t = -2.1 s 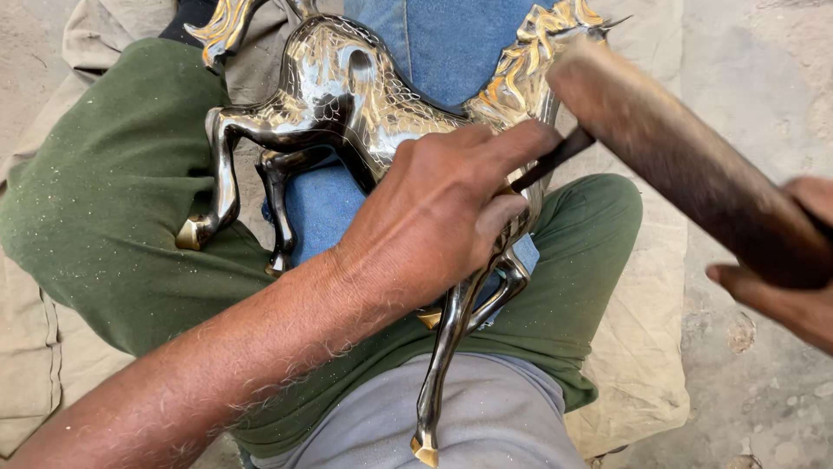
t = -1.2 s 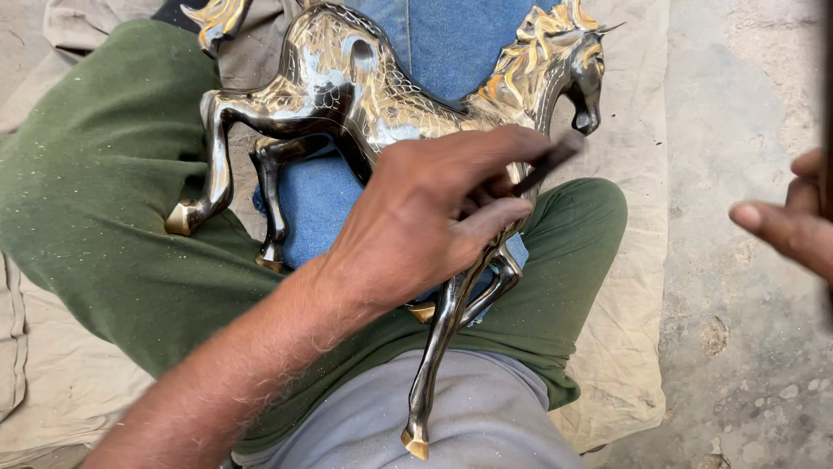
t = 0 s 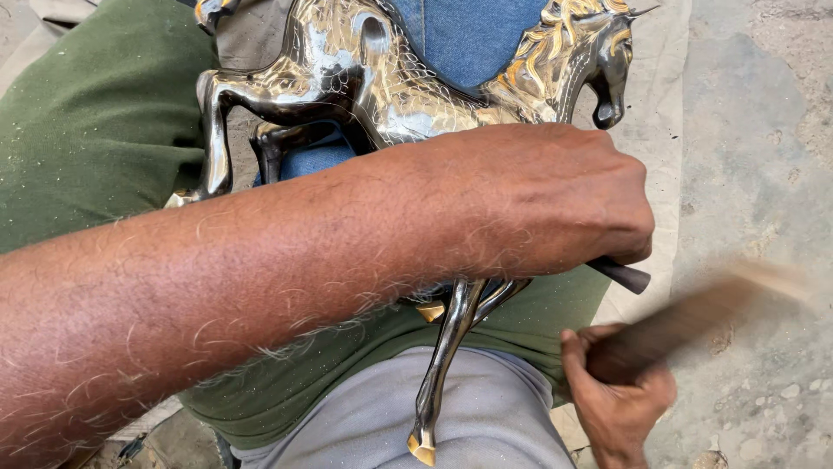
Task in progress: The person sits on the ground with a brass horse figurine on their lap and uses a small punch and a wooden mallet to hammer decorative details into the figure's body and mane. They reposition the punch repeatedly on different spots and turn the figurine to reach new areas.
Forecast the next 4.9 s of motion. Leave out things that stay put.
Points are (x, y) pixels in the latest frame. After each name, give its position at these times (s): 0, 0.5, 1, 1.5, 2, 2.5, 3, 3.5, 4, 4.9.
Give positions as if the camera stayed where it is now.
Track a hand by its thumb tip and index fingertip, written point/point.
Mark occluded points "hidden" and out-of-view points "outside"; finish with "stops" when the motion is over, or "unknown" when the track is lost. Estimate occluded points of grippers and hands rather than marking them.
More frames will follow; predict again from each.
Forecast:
small metal punch: (617, 272) (616, 200) (558, 166) (488, 197) (612, 200) (626, 237) (615, 274) (571, 185) (572, 195) (483, 138)
wooden mallet stick: (687, 323) (699, 246) (710, 153) (651, 148) (767, 327) (755, 310) (734, 369) (771, 351) (741, 189) outside
left hand: (609, 246)/(582, 248) (544, 195)/(601, 173) (530, 213)/(553, 147) (507, 201)/(486, 166) (554, 217)/(600, 182) (579, 227)/(623, 217) (600, 255)/(596, 256) (539, 232)/(583, 172) (529, 231)/(572, 170) (508, 194)/(487, 126)
right hand: (567, 338)/(583, 339) (643, 334)/(672, 304) (729, 239)/(762, 233) (763, 166)/(798, 163) (689, 323)/(724, 282) (631, 335)/(652, 334) (586, 340)/(603, 343) (775, 294)/(793, 306) (760, 273)/(798, 257) (760, 107)/(784, 35)

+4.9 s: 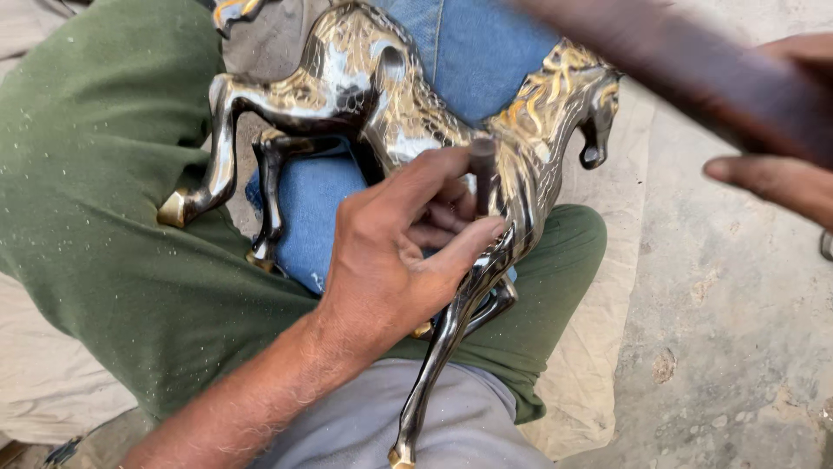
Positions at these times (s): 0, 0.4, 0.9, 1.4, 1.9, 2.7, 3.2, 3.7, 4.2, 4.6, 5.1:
small metal punch: (483, 176) (568, 226) (578, 218) (585, 280) (569, 314) (563, 212) (560, 214) (501, 190) (523, 209) (568, 226) (581, 264)
wooden mallet stick: (690, 72) (743, 295) (746, 313) (728, 384) (750, 450) (746, 236) (759, 176) (665, 128) (704, 224) (746, 330) (748, 369)
left hand: (500, 228)/(488, 165) (529, 262)/(570, 205) (529, 256)/(567, 214) (534, 261)/(585, 265) (514, 294)/(552, 293) (526, 253)/(570, 194) (525, 254)/(561, 202) (499, 240)/(498, 174) (510, 260)/(516, 182) (532, 263)/(568, 204) (538, 261)/(596, 247)
right hand: (712, 168)/(733, 109) (689, 298)/(733, 242) (652, 333)/(681, 315) (627, 385)/(648, 381) (603, 399)/(645, 389) (695, 323)/(718, 303) (726, 295)/(745, 237) (721, 208)/(730, 159) (723, 216)/(748, 176) (700, 298)/(734, 268) (656, 377)/(675, 367)

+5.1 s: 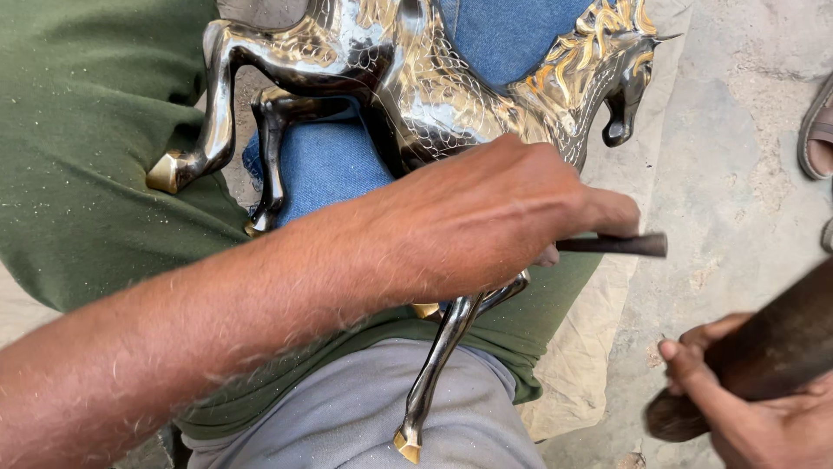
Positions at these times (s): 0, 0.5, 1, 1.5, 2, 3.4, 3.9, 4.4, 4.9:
small metal punch: (609, 244) (604, 292) (590, 232) (536, 180) (522, 179) (596, 250) (554, 202) (582, 237) (599, 279)
wooden mallet stick: (761, 354) (751, 390) (738, 266) (670, 104) (684, 74) (742, 402) (736, 160) (787, 358) (693, 331)
left hand: (561, 239)/(627, 226) (552, 265)/(595, 271) (541, 260)/(593, 214) (522, 233)/(534, 165) (522, 237)/(528, 172) (545, 273)/(594, 237) (526, 253)/(547, 187) (535, 272)/(580, 212) (535, 266)/(590, 265)
right hand: (665, 360)/(685, 350) (628, 382)/(655, 373) (695, 346)/(715, 363) (711, 190)/(735, 194) (725, 215)/(751, 216) (672, 362)/(699, 367) (715, 280)/(743, 280) (724, 304)/(755, 308) (660, 382)/(684, 388)

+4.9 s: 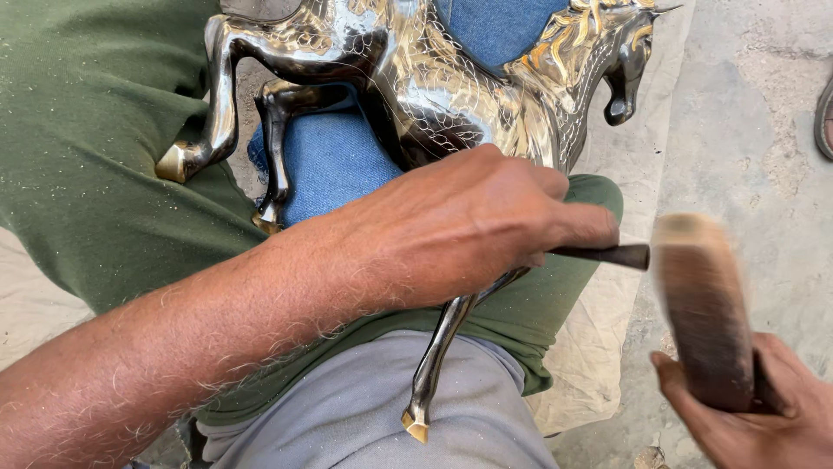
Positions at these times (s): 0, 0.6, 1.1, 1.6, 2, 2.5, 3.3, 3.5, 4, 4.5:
small metal punch: (600, 253) (406, 154) (331, 331) (562, 112) (505, 122) (491, 126) (575, 114) (570, 106) (602, 112) (635, 160)
wooden mallet stick: (705, 313) (678, 414) (644, 345) (645, 226) (804, 125) outside outside (814, 24) (793, 85) (771, 212)
left hand: (536, 243)/(591, 239) (416, 214)/(416, 134) (342, 368)/(343, 320) (549, 165)/(561, 91) (536, 166)/(507, 137) (530, 165)/(489, 154) (563, 166)/(562, 96) (562, 167)/(565, 91) (574, 171)/(594, 102) (579, 192)/(626, 148)
right hand: (673, 367)/(699, 371) (604, 369)/(637, 363) (581, 320)/(605, 310) (569, 273)/(593, 241) (684, 219)/(730, 172) (763, 68)/(776, 45) (732, 72)/(756, 45) (737, 130)/(761, 106) (736, 205)/(752, 174) (682, 278)/(700, 269)

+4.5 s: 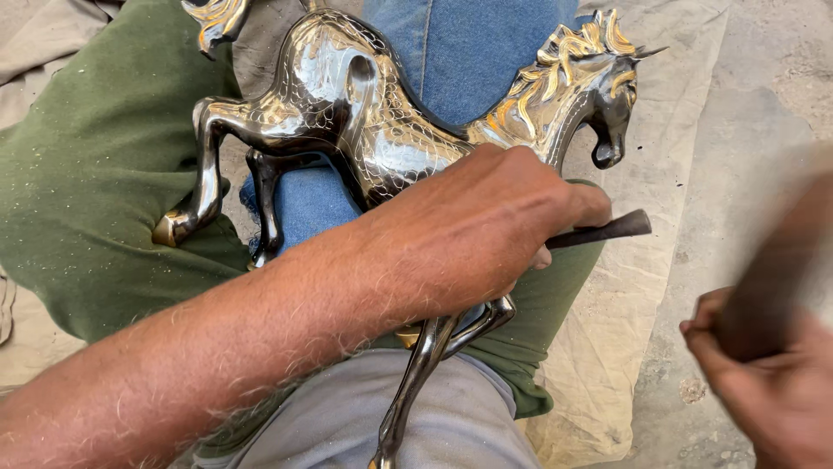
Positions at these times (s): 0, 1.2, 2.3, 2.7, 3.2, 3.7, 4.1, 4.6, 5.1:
small metal punch: (599, 231) (493, 174) (484, 186) (520, 193) (531, 209) (589, 224) (600, 280) (625, 276) (559, 195)
wooden mallet stick: (781, 267) (820, 63) outside (807, 89) (773, 174) (743, 248) (784, 373) (773, 392) (832, 227)
left hand: (543, 258)/(591, 218) (501, 229)/(494, 150) (506, 233)/(485, 158) (519, 247)/(515, 166) (523, 256)/(525, 184) (538, 262)/(585, 207) (543, 268)/(606, 266) (565, 289)/(651, 260) (524, 243)/(554, 172)
right hand: (683, 327)/(701, 321) (783, 192)/(788, 199) (754, 103)/(761, 92) (787, 184)/(799, 173) (791, 238)/(807, 221) (734, 320)/(761, 302) (697, 336)/(723, 343) (651, 326)/(682, 337) (739, 282)/(770, 261)

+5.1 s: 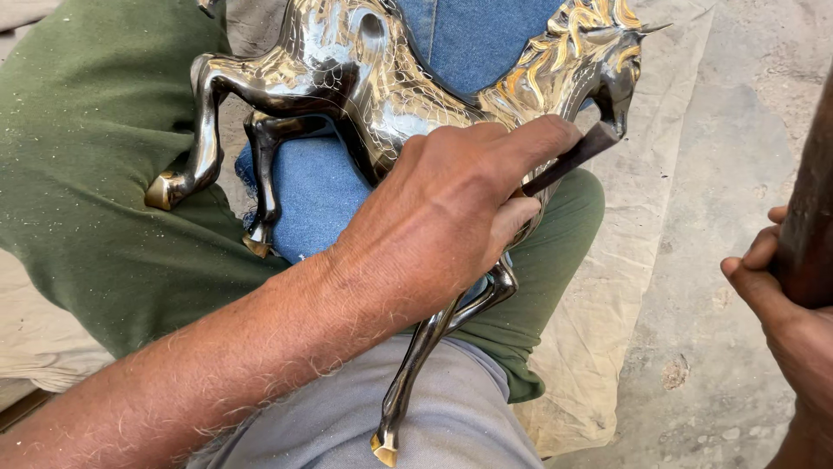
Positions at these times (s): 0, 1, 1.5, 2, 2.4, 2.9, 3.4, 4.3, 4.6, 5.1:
small metal punch: (570, 159) (518, 167) (491, 163) (526, 177) (578, 202) (594, 242) (625, 242) (506, 166) (471, 167) (461, 169)
wooden mallet stick: (812, 208) (675, 66) (628, 119) (814, 80) (738, 211) (749, 299) (702, 288) outside outside (793, 124)
left hand: (533, 209)/(566, 135) (513, 215)/(510, 142) (503, 213)/(485, 154) (521, 220)/(521, 154) (531, 243)/(575, 185) (544, 247)/(592, 233) (559, 255)/(626, 233) (505, 219)/(497, 150) (488, 212)/(465, 169) (488, 215)/(461, 175)
right hand: (725, 263)/(754, 242) (743, 172)/(754, 167) (764, 156)/(731, 126) (759, 215)/(771, 196) (710, 292)/(735, 280) (645, 316)/(672, 316) (607, 309)/(630, 306) (770, 151)/(789, 107) (766, 91)/(783, 30) (779, 112)/(793, 74)

